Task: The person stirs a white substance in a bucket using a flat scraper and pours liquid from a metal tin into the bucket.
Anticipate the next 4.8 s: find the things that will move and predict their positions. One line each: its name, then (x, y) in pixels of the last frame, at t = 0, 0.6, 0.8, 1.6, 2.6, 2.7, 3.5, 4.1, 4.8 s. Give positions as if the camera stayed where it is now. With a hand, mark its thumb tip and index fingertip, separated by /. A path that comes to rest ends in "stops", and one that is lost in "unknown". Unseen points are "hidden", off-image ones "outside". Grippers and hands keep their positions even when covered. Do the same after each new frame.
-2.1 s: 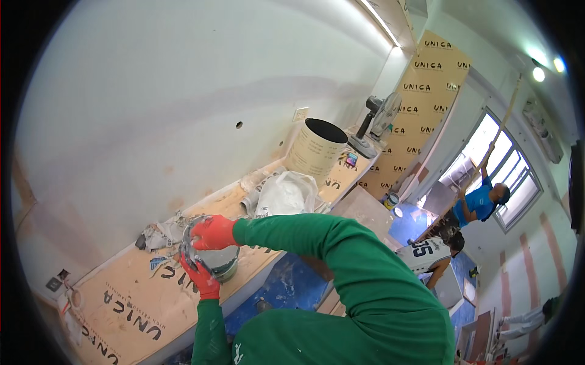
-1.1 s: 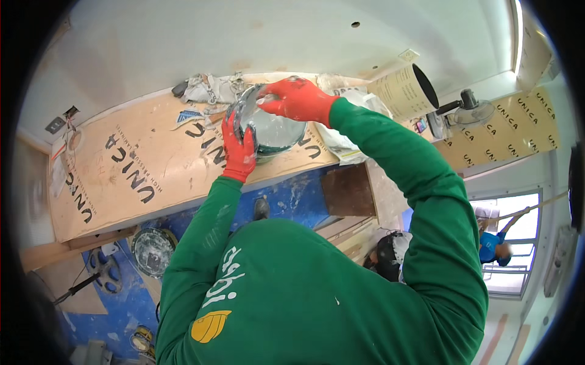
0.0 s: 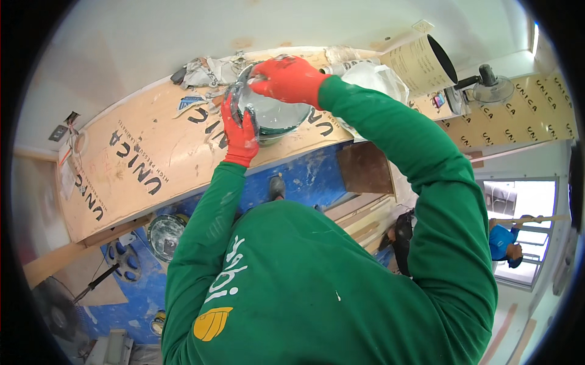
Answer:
flat rectangular scraper: (272, 107) (269, 118) (261, 118) (266, 116) (271, 112) (273, 107) (278, 105) (274, 113) (276, 110)
right hand: (253, 89)/(256, 74) (267, 116)/(265, 103) (267, 119)/(263, 106) (252, 105)/(249, 92) (259, 104)/(253, 89) (249, 97)/(246, 80) (264, 92)/(259, 87) (253, 103)/(251, 92) (262, 94)/(259, 84)

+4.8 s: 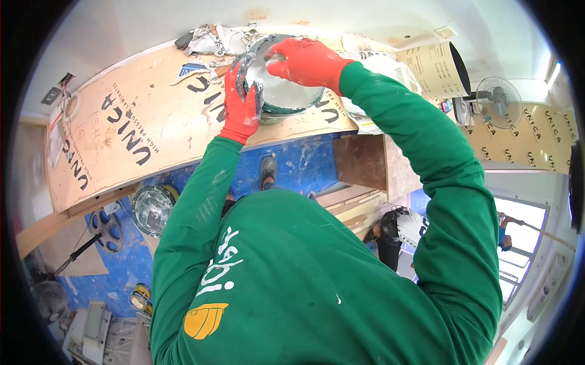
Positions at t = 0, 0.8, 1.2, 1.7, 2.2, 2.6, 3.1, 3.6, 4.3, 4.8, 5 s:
flat rectangular scraper: (284, 88) (274, 77) (284, 94) (285, 84) (292, 79) (293, 67) (293, 85) (290, 79) (298, 73) (281, 61) (296, 83)
left hand: (256, 86)/(242, 63) (259, 88)/(243, 64) (266, 89)/(247, 65) (269, 86)/(251, 62) (268, 85)/(251, 61) (273, 84)/(255, 61) (269, 88)/(250, 63) (270, 85)/(254, 60) (275, 84)/(257, 60) stops
right hand: (271, 69)/(270, 57) (285, 76)/(278, 62) (273, 92)/(264, 81) (296, 81)/(280, 70) (278, 66)/(276, 60) (295, 40)/(289, 48) (267, 68)/(269, 58) (281, 63)/(282, 68) (282, 64)/(284, 60) (289, 56)/(290, 48) (282, 71)/(280, 60)

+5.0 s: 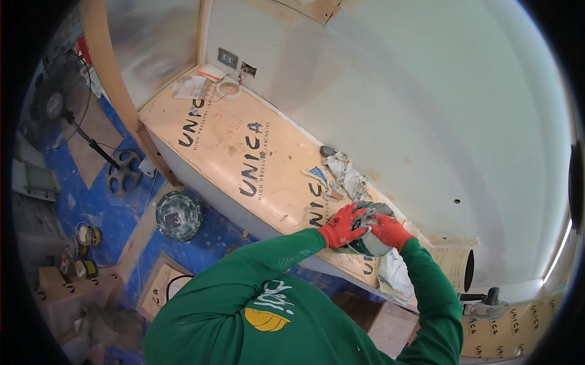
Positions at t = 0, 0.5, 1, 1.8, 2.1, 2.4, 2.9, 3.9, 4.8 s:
flat rectangular scraper: (372, 237) (380, 228) (369, 237) (360, 234) (361, 233) (365, 233) (382, 227) (379, 232) (386, 232)
left hand: (363, 232)/(365, 209) (363, 230)/(365, 208) (358, 230)/(360, 207) (348, 221)/(353, 202) (349, 222)/(353, 202) (352, 222)/(355, 202) (350, 222)/(354, 202) (342, 224)/(351, 204) (344, 221)/(351, 201)
right hand: (372, 226)/(372, 217) (391, 226)/(387, 215) (367, 217)/(370, 212) (359, 219)/(362, 211) (358, 215)/(360, 211) (359, 212)/(360, 212) (392, 215)/(384, 211) (385, 223)/(381, 215) (396, 219)/(391, 218)

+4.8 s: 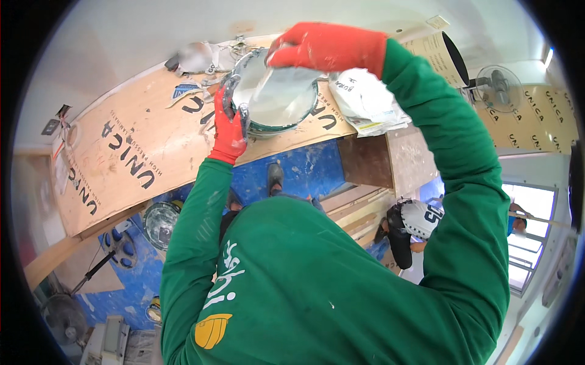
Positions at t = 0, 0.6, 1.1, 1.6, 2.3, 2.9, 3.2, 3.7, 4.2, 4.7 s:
flat rectangular scraper: (282, 86) (268, 92) (270, 97) (300, 72) (272, 105) (274, 91) (269, 113) (266, 98) (285, 97) (288, 74)
right hand: (275, 62)/(275, 62) (246, 79)/(246, 64) (277, 84)/(256, 76) (325, 55)/(301, 34) (243, 92)/(248, 79) (254, 73)/(258, 61) (241, 103)/(241, 87) (262, 89)/(253, 74) (269, 81)/(264, 75) (302, 47)/(293, 37)

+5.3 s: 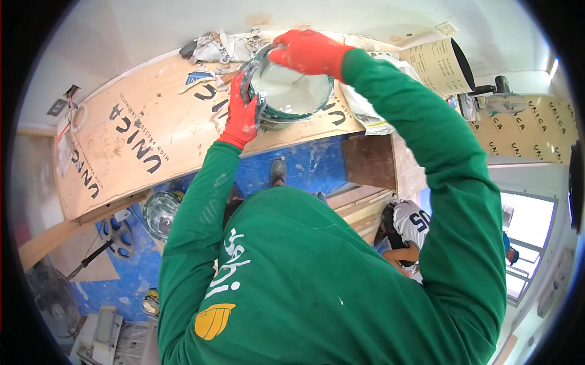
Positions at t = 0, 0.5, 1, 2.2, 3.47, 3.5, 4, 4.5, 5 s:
flat rectangular scraper: (282, 76) (282, 103) (282, 99) (297, 90) (284, 76) (282, 77) (298, 97) (283, 104) (292, 93)
left hand: (258, 99)/(245, 70) (255, 98)/(241, 71) (244, 94)/(237, 71) (256, 101)/(240, 72) (260, 116)/(238, 91) (260, 122)/(237, 98) (256, 136)/(241, 114) (253, 118)/(249, 107) (229, 109)/(229, 98)
right hand: (273, 62)/(273, 50) (286, 107)/(278, 95) (259, 85)/(257, 70) (278, 77)/(278, 66) (276, 63)/(279, 51) (267, 65)/(272, 54) (293, 86)/(291, 75) (267, 100)/(257, 86) (290, 82)/(273, 71)

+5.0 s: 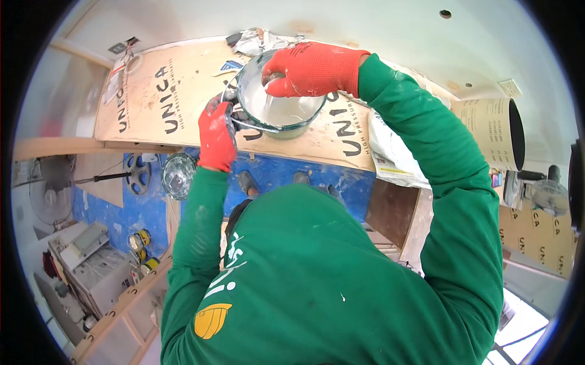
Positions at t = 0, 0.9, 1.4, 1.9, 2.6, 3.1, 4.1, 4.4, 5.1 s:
green bucket of white compound: (280, 97) (144, 99) (133, 109) (128, 111) (134, 112) (131, 113) (142, 114) (138, 112) (138, 111)
flat rectangular scraper: (280, 102) (145, 99) (165, 109) (143, 94) (109, 99) (149, 117) (162, 92) (126, 99) (138, 92)
left hand: (228, 103)/(234, 93) (123, 94)/(131, 87) (127, 102)/(131, 93) (125, 106)/(127, 98) (127, 104)/(131, 96) (126, 105)/(130, 97) (142, 114)/(146, 111) (141, 118)/(145, 117) (142, 131)/(147, 124)
right hand: (274, 91)/(272, 77) (148, 104)/(148, 89) (150, 99)/(163, 84) (140, 70)/(152, 60) (92, 75)/(107, 77) (136, 119)/(142, 108) (142, 87)/(155, 86) (116, 89)/(124, 83) (122, 80)/(125, 82)

